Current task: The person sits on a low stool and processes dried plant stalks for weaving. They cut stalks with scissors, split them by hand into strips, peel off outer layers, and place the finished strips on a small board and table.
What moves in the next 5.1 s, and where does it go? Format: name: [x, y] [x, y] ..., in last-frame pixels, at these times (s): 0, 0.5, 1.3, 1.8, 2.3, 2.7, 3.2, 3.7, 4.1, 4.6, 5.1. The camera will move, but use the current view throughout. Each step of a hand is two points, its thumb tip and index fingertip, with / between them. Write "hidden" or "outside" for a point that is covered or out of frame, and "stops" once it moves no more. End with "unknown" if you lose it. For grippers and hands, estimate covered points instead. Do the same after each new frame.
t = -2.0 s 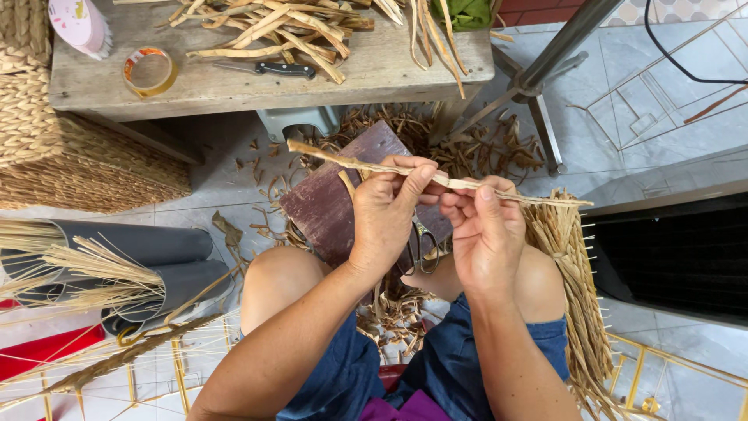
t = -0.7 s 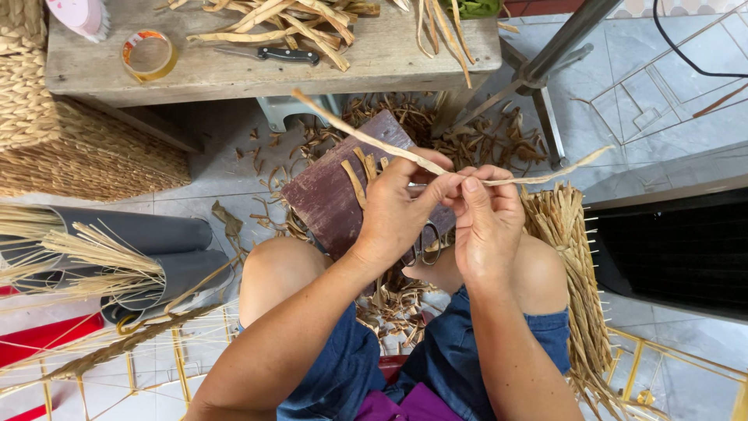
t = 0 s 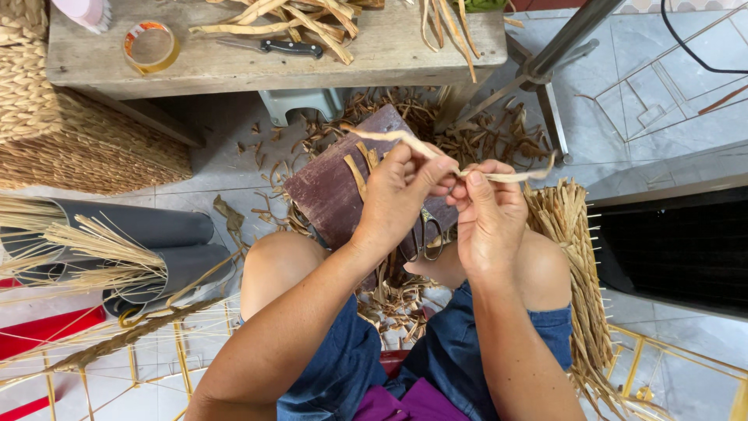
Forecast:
dried stalk split into a bunch of pale strips: [450, 168] [434, 173] [400, 186] [332, 134] [366, 157] [380, 173] [390, 184] [399, 188] [392, 183] [399, 189] [400, 179]
dried tan stalk: hidden hidden hidden [402, 211] [416, 184] [416, 195] [435, 176] [436, 182] [438, 176] [432, 187] [442, 167]
left hand: [444, 162]/[444, 157] [432, 163]/[429, 159] [413, 152]/[424, 159] [348, 107]/[368, 114] [403, 154]/[397, 147] [421, 182]/[412, 172] [431, 185]/[421, 172] [430, 186]/[420, 173] [431, 180]/[423, 164] [429, 188]/[420, 175] [437, 177]/[430, 165]
right hand: [476, 175]/[480, 167] [467, 179]/[467, 167] [374, 252]/[371, 253] [391, 174]/[406, 166] [418, 169]/[427, 164] [443, 185]/[447, 167] [442, 183]/[446, 171] [444, 180]/[448, 177] [446, 176]/[445, 171] [439, 185]/[446, 181] [458, 170]/[458, 166]

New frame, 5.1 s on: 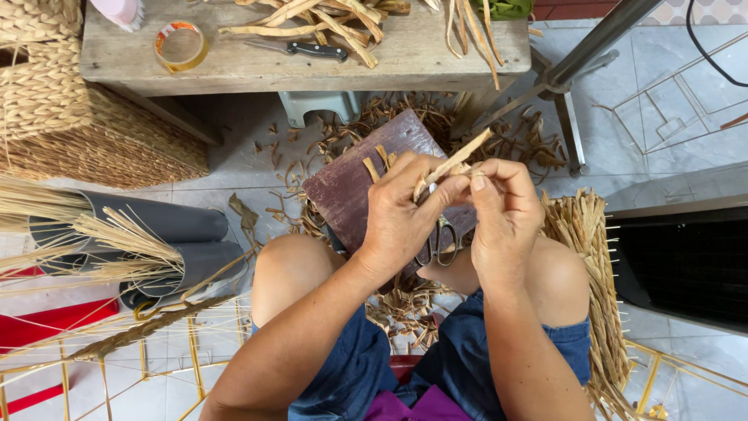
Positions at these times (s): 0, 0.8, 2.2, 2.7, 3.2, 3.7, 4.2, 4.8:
dried stalk split into a bunch of pale strips: [423, 184] [462, 108] [440, 108] [450, 116] [453, 131] [409, 163] [405, 166] [381, 163]
dried tan stalk: [465, 173] hidden [467, 98] [468, 105] [495, 141] [467, 168] [455, 166] [443, 158]
left hand: [460, 182]/[454, 170] [477, 116]/[469, 107] [466, 102]/[472, 103] [472, 112]/[472, 115] [471, 136]/[465, 128] [437, 151]/[448, 152] [440, 153]/[445, 152] [408, 138]/[416, 140]
right hand: [481, 177]/[481, 172] [463, 94]/[472, 95] [464, 91]/[469, 93] [470, 89]/[474, 90] [493, 138]/[498, 141] [480, 167]/[486, 163] [465, 171]/[482, 161] [490, 167]/[502, 167]

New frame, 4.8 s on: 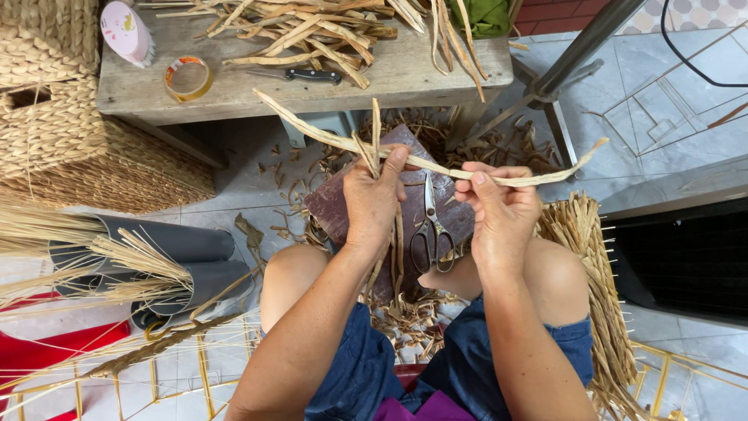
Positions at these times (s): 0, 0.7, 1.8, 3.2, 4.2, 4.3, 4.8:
dried stalk split into a bunch of pale strips: [376, 175] [400, 186] [330, 164] [397, 184] [406, 195] [405, 194] [413, 194]
long dried tan stalk: [400, 240] [400, 240] [402, 226] [438, 180] [444, 191] [445, 188] [438, 189]
left hand: [401, 151]/[408, 152] [431, 183]/[434, 181] [345, 137]/[357, 141] [436, 195]/[425, 174] [431, 198]/[432, 191] [432, 197]/[428, 185] [432, 193]/[418, 187]
right hand: [479, 174]/[491, 173] [424, 203]/[420, 214] [397, 204]/[410, 201] [448, 194]/[451, 183] [452, 193]/[450, 192] [455, 192]/[454, 190] [445, 191]/[446, 184]

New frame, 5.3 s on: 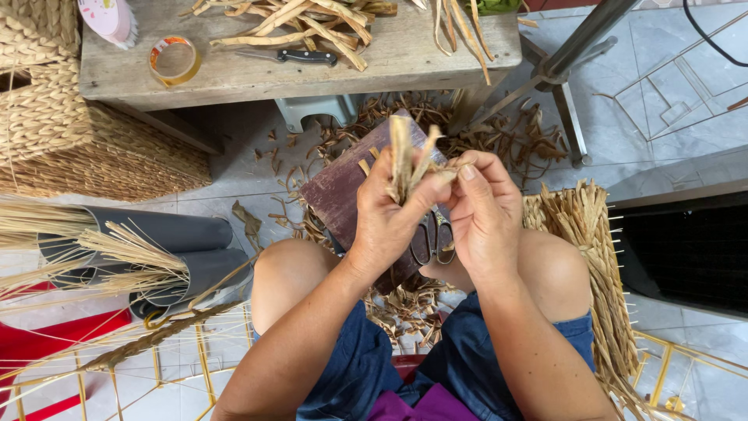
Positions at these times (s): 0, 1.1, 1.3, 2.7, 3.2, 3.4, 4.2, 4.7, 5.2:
dried stalk split into a bunch of pale strips: [402, 181] [400, 176] [383, 169] [385, 168] [382, 172] [387, 169] [380, 172] [391, 180] [379, 175]
long dried tan stalk: [450, 173] [446, 166] [441, 164] [452, 157] [431, 169] [439, 160] [426, 167] [425, 170] [430, 174]
left hand: [439, 182]/[426, 170] [428, 161]/[429, 147] [414, 155]/[418, 147] [428, 159]/[416, 155] [406, 147]/[414, 159] [417, 156]/[412, 159] [404, 147]/[403, 152] [420, 156]/[422, 166] [392, 144]/[411, 161]
right hand: [472, 173]/[465, 167] [466, 162]/[463, 161] [465, 170]/[465, 161] [454, 166]/[453, 158] [433, 170]/[433, 165] [446, 164]/[448, 162] [448, 164]/[453, 156] [428, 172]/[434, 164] [466, 161]/[468, 157]

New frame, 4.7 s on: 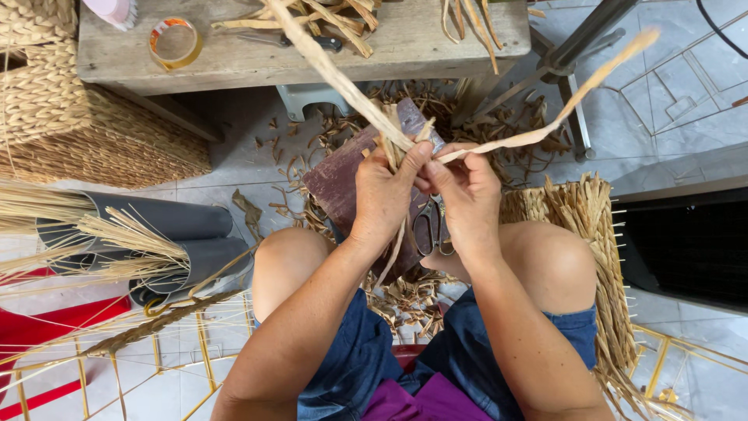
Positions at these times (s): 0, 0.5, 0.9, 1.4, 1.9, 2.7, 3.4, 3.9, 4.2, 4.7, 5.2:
dried stalk split into a bunch of pale strips: [395, 170] [383, 165] [369, 157] [352, 150] [359, 156] [355, 175] [320, 145] [330, 133] [356, 131] [377, 160] [380, 170]
long dried tan stalk: [430, 160] [435, 164] [447, 157] [446, 171] [418, 173] [374, 179] hidden hidden hidden hidden hidden
dried brown stalk: hidden hidden hidden [392, 206] [392, 206] [392, 206] [399, 196] [398, 169] [399, 158] [416, 149] [419, 162]
left hand: [425, 145]/[426, 156] [398, 133]/[416, 151] [380, 124]/[383, 139] [370, 120]/[370, 135] [382, 127]/[387, 138] [389, 149]/[374, 152] [325, 111]/[341, 124] [363, 117]/[357, 113] [393, 121]/[381, 112] [415, 163]/[409, 149] [416, 170]/[405, 155]
right hand: [434, 162]/[440, 154] [472, 151]/[474, 147] [497, 146]/[495, 144] [513, 142]/[508, 137] [416, 196]/[409, 203] [391, 235]/[399, 242] [389, 172]/[405, 173] [399, 158]/[401, 152] [409, 161]/[406, 150] [429, 157]/[433, 143] [430, 161]/[436, 153]

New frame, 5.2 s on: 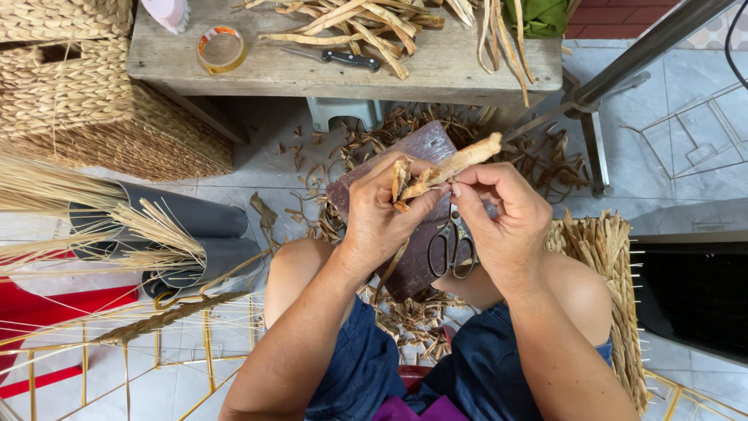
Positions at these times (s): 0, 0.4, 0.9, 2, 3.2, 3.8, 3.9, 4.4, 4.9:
dried stalk split into a bunch of pale strips: [409, 189] [419, 197] [413, 195] [451, 119] [452, 113] [445, 110] [440, 112] [457, 116] [427, 157]
dried brown stalk: [449, 185] [451, 195] [457, 190] [488, 119] [492, 122] [487, 123] [484, 122] [503, 123] [489, 163]
left hand: [444, 193]/[436, 177] [439, 195]/[436, 185] [446, 195]/[439, 176] [473, 125]/[468, 116] [467, 117]/[465, 120] [470, 108]/[469, 113] [462, 108]/[464, 111] [479, 131]/[462, 122] [449, 155]/[446, 153]
right hand: [459, 185]/[465, 178] [453, 191]/[459, 182] [463, 190]/[465, 183] [495, 103]/[485, 115] [480, 119]/[477, 122] [507, 117]/[495, 118] [501, 113]/[496, 120] [499, 126]/[498, 127] [463, 167]/[471, 160]

